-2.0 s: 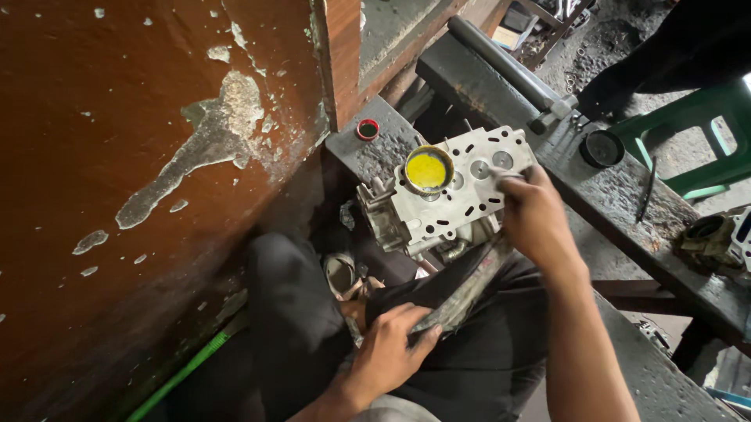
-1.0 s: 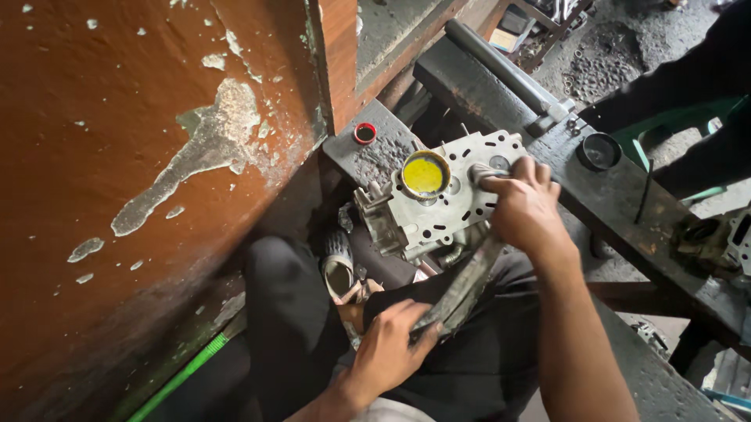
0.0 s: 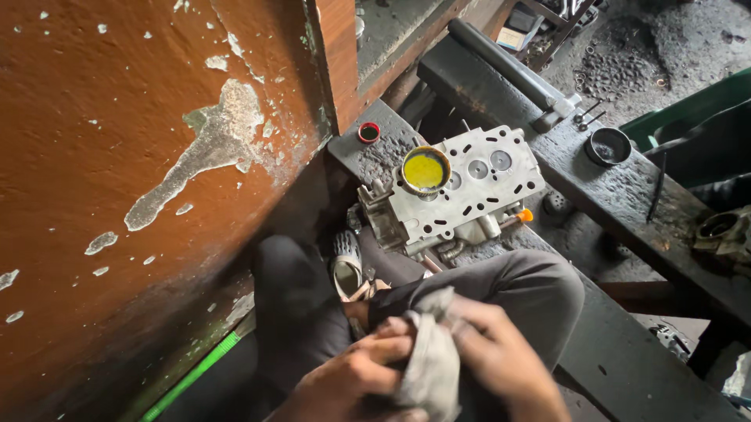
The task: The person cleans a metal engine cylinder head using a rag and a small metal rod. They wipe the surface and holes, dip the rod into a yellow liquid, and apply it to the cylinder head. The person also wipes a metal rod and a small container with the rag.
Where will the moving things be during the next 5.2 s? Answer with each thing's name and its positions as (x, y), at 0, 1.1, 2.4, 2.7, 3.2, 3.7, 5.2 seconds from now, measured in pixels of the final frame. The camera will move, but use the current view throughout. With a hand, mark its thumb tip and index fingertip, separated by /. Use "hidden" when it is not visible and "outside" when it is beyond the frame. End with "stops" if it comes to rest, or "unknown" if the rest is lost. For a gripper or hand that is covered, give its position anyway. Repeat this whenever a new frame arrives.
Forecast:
dirty grey rag: (429, 358) (353, 363) (382, 338) (390, 332) (370, 329) (354, 325) (358, 315)
thin rod with cupped tip: hidden (674, 315) (442, 321) (451, 327) (367, 379) (349, 404) (524, 292)
left hand: (422, 421)/(412, 399) (364, 352)/(366, 326) (385, 366)/(382, 347) (377, 372)/(382, 353) (377, 331)/(381, 308) (369, 314)/(374, 292) (286, 312)/(315, 290)
right hand: (453, 322)/(440, 310) (617, 288)/(625, 284) (403, 336)/(420, 323) (418, 348)/(425, 350) outside/(360, 408) outside/(336, 409) (484, 335)/(485, 275)

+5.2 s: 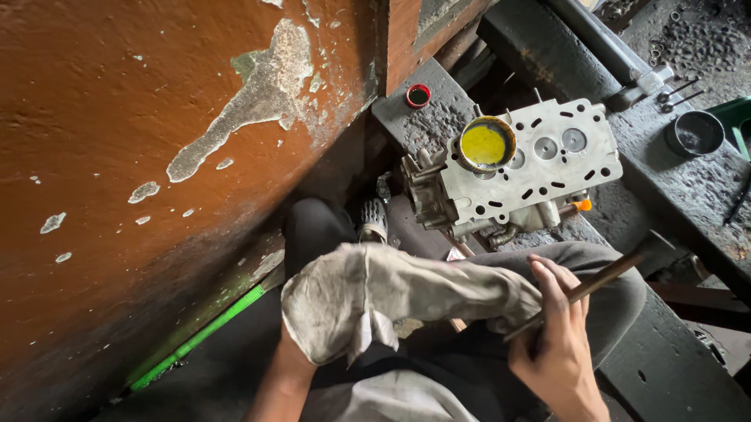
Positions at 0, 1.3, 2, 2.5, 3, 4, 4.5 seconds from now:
dirty grey rag: (393, 293) (412, 283) (424, 308) (430, 301) (414, 295) (403, 299) (375, 306)
thin rod with cupped tip: (583, 290) (420, 310) (439, 366) (439, 358) (431, 324) (427, 341) (454, 326)
left hand: (318, 281)/(348, 261) (383, 289)/(391, 282) (396, 312)/(402, 321) (410, 331)/(417, 314) (387, 317)/(393, 300) (372, 330)/(371, 298) (350, 325)/(361, 321)
right hand: (527, 328)/(541, 266) (441, 339)/(431, 290) (440, 353)/(414, 357) (451, 347)/(422, 359) (446, 348)/(435, 300) (419, 346)/(413, 324) (418, 371)/(443, 351)

